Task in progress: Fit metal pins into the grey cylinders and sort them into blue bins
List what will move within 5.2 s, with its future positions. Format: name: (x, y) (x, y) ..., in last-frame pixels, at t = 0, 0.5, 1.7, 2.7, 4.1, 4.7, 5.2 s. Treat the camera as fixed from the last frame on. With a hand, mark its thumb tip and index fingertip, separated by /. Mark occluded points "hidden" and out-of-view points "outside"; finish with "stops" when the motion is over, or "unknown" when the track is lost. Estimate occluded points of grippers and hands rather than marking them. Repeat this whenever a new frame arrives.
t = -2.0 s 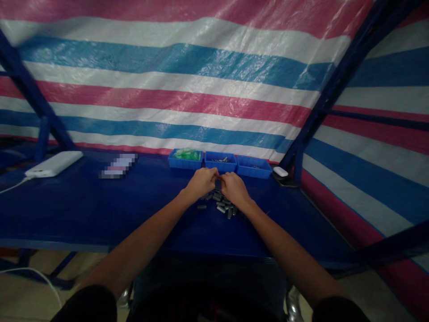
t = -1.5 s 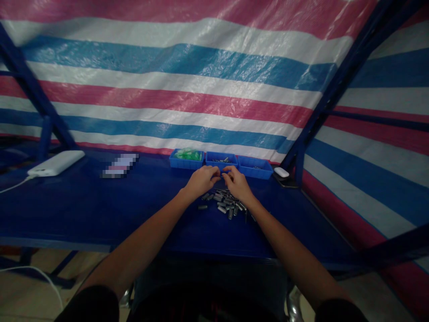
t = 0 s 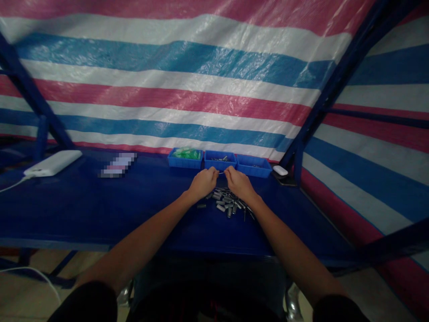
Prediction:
left hand: (217, 172)/(216, 177) (217, 172)/(216, 177) (214, 184)/(214, 185) (212, 185)/(212, 186) (215, 175)/(209, 179) (215, 174)/(212, 177) (215, 175)/(213, 177)
right hand: (225, 172)/(225, 174) (224, 173)/(226, 178) (221, 187)/(220, 185) (219, 187)/(220, 187) (223, 178)/(224, 179) stops

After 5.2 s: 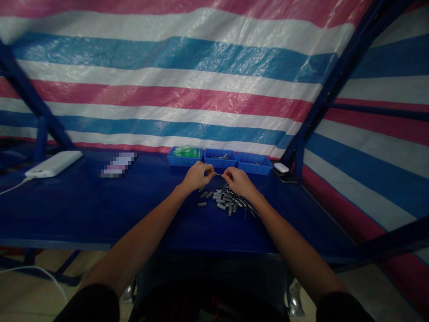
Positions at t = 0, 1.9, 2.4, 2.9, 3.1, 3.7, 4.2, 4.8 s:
left hand: (215, 173)/(213, 176) (218, 186)/(217, 186) (218, 185)/(217, 186) (215, 181)/(214, 182) (215, 176)/(215, 180) (214, 171)/(213, 177) (217, 170)/(215, 179) (227, 180)/(224, 180)

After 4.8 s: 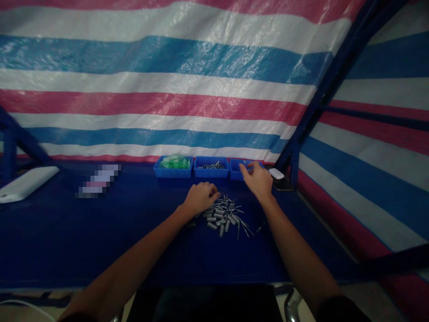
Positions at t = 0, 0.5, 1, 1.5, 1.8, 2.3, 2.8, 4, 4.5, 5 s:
left hand: (218, 194)/(215, 194) (211, 190)/(212, 190) (212, 186)/(210, 196) (212, 190)/(209, 199) (211, 186)/(211, 197) (212, 186)/(211, 194) (213, 202)/(216, 200) (210, 191)/(212, 192) stops
right hand: (243, 167)/(248, 170) (218, 191)/(216, 188) (217, 191)/(217, 193) (217, 193)/(217, 195) (219, 191)/(219, 195) (220, 190)/(221, 193) (242, 174)/(243, 172) (218, 192)/(217, 191) (219, 190)/(217, 189) (220, 187)/(222, 192)

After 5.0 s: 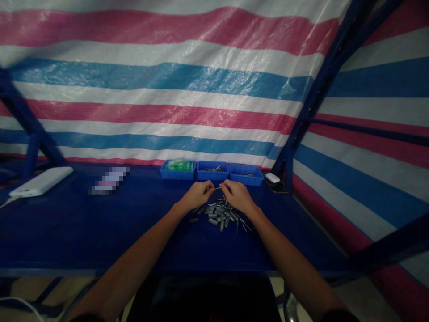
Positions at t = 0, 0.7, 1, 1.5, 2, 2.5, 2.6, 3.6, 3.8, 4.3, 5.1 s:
left hand: (214, 190)/(214, 193) (207, 204)/(211, 204) (205, 198)/(208, 200) (210, 183)/(208, 188) (211, 184)/(211, 187) (212, 187)/(209, 190) (212, 189)/(210, 192) (207, 192)/(205, 194) (210, 200)/(210, 196) (208, 189)/(210, 191) (212, 187)/(212, 190)
right hand: (221, 186)/(222, 192) (238, 178)/(240, 171) (220, 189)/(218, 188) (217, 189)/(216, 192) (218, 188)/(217, 189) (220, 187)/(218, 191) (220, 187)/(218, 191) (236, 171)/(234, 180) (246, 173)/(251, 170) (217, 192)/(216, 193) (223, 185)/(217, 182)

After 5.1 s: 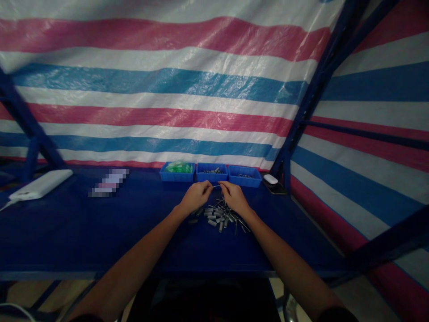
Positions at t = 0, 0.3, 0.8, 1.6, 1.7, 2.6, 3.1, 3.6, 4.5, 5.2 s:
left hand: (211, 187)/(211, 191) (215, 189)/(214, 193) (215, 189)/(214, 192) (216, 188)/(215, 195) (216, 189)/(215, 196) (216, 191)/(215, 195) (213, 193)/(218, 197) (214, 189)/(216, 195) (218, 189)/(219, 196) (215, 202)/(215, 204)
right hand: (222, 185)/(217, 183) (219, 186)/(214, 185) (220, 184)/(216, 182) (220, 183)/(216, 181) (220, 183)/(217, 183) (221, 183)/(218, 185) (223, 183)/(218, 184) (221, 186)/(216, 180) (223, 181)/(218, 179) (241, 173)/(239, 168)

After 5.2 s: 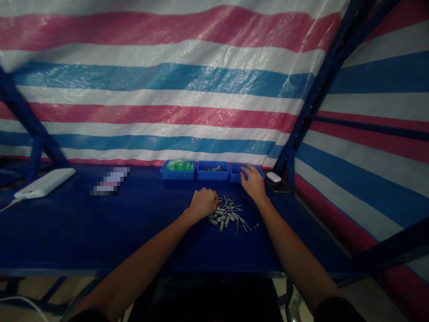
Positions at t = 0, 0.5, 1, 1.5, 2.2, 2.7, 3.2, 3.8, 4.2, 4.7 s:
left hand: (215, 201)/(216, 203) (213, 185)/(213, 184) (213, 186)/(213, 185) (213, 186)/(214, 190) (214, 184)/(213, 182) (211, 183)/(211, 188) (209, 202)/(211, 202) (206, 182)/(210, 183) (209, 182)/(208, 184) (210, 182)/(209, 182)
right hand: (242, 172)/(240, 166) (218, 187)/(215, 188) (221, 183)/(219, 188) (220, 186)/(222, 193) (220, 183)/(225, 195) (218, 184)/(219, 191) (242, 172)/(244, 179) (214, 191)/(214, 188) (216, 186)/(216, 188) (216, 186)/(215, 192)

